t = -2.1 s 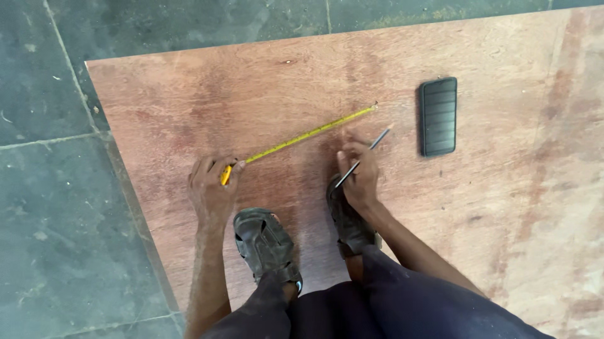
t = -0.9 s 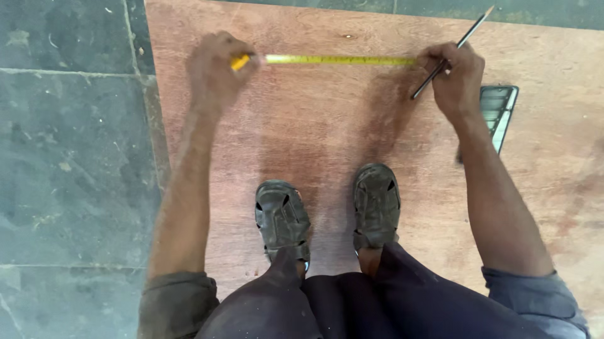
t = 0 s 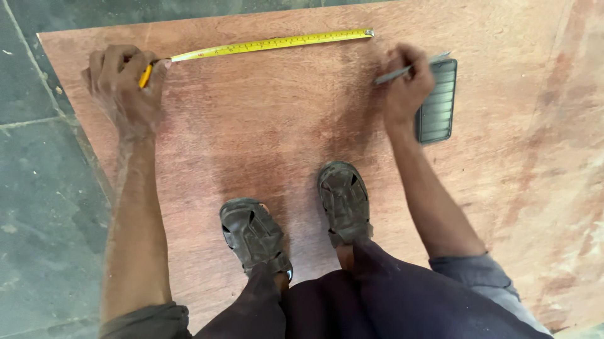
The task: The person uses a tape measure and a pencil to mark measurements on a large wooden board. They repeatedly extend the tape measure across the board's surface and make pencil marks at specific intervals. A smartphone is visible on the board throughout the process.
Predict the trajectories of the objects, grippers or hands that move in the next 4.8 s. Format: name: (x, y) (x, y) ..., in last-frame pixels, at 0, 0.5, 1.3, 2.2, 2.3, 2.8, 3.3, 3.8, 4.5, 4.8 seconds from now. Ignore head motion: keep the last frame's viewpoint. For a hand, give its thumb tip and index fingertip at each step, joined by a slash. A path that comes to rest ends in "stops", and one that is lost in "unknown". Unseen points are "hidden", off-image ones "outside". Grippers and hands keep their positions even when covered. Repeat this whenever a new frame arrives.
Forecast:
yellow tape measure: (145, 76) (137, 67) (144, 74) (132, 63) (133, 63) (137, 64) (141, 63) (139, 61) (139, 55) (143, 64)
black and silver pencil: (412, 68) (352, 66) (346, 73) (353, 75) (355, 75) (353, 85) (364, 84) (354, 80) (353, 82) (351, 86)
left hand: (164, 72)/(155, 65) (156, 61)/(145, 58) (166, 67)/(154, 65) (163, 56)/(153, 50) (162, 57)/(152, 51) (166, 61)/(157, 57) (163, 61)/(155, 57) (167, 55)/(157, 51) (167, 57)/(158, 52) (169, 61)/(160, 54)
right hand: (392, 53)/(394, 46) (333, 65)/(329, 60) (334, 72)/(329, 67) (334, 69)/(333, 60) (332, 70)/(337, 56) (332, 76)/(340, 57) (343, 72)/(351, 56) (333, 77)/(339, 63) (329, 82)/(333, 65) (327, 85)/(334, 66)

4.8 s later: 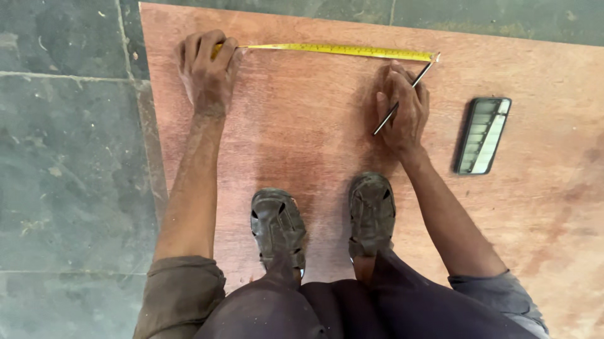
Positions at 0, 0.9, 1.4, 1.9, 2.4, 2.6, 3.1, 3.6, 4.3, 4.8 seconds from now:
yellow tape measure: (218, 51) (221, 54) (205, 62) (243, 83) (227, 94) (227, 92) (219, 108) (346, 99) (441, 77) (433, 62)
black and silver pencil: (407, 94) (415, 98) (427, 98) (384, 115) (417, 107) (415, 98) (392, 157) (482, 153) (541, 76) outside
left hand: (239, 52)/(234, 43) (244, 55)/(238, 51) (220, 46)/(211, 46) (260, 76)/(253, 72) (240, 78)/(233, 76) (238, 80)/(231, 79) (234, 91)/(228, 89) (355, 92)/(345, 86) (439, 76)/(431, 68) (402, 54)/(401, 48)
right hand: (381, 91)/(393, 73) (391, 93)/(402, 76) (411, 85)/(423, 74) (364, 112)/(378, 99) (409, 98)/(416, 97) (407, 98)/(414, 94) (378, 151)/(385, 152) (454, 144)/(472, 138) (525, 85)/(535, 84) (597, 57)/outside

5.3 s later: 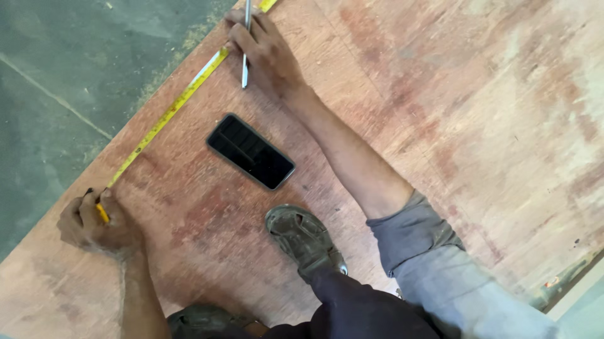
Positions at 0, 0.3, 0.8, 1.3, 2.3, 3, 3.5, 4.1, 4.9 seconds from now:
black and silver pencil: (246, 40) (244, 38) (244, 41) (280, 41) (278, 106) (286, 53) (286, 60) (279, 55) (286, 54)
right hand: (227, 39)/(235, 37) (229, 41)/(232, 32) (229, 42)/(235, 35) (262, 42)/outside (264, 92)/(249, 80) (250, 51)/(246, 51) (252, 56)/(245, 55) (246, 54)/(240, 54) (253, 50)/(246, 52)

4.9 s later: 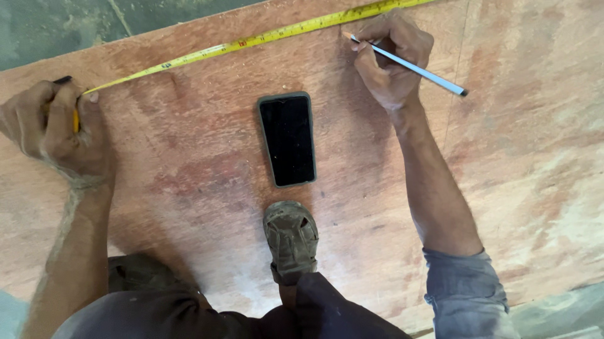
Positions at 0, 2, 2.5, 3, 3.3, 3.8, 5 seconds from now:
yellow tape measure: (72, 117) hidden hidden (38, 163) (53, 155) (94, 130) (73, 127)
black and silver pencil: (406, 64) hidden (426, 81) (270, 87) (268, 82) (269, 79) (337, 112)

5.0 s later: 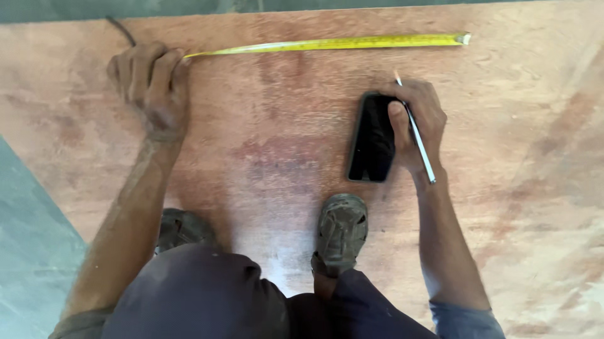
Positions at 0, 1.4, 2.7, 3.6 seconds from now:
yellow tape measure: (168, 72) (168, 66) (48, 109) (51, 78)
black and silver pencil: (414, 127) (383, 80) (277, 139) (286, 126)
left hand: (189, 58)/(179, 56) (187, 64)/(181, 60) (75, 102)/(63, 97) (71, 74)/(64, 60)
right hand: (395, 98)/(389, 87) (341, 51)/(346, 50) (268, 107)/(258, 102) (280, 105)/(278, 93)

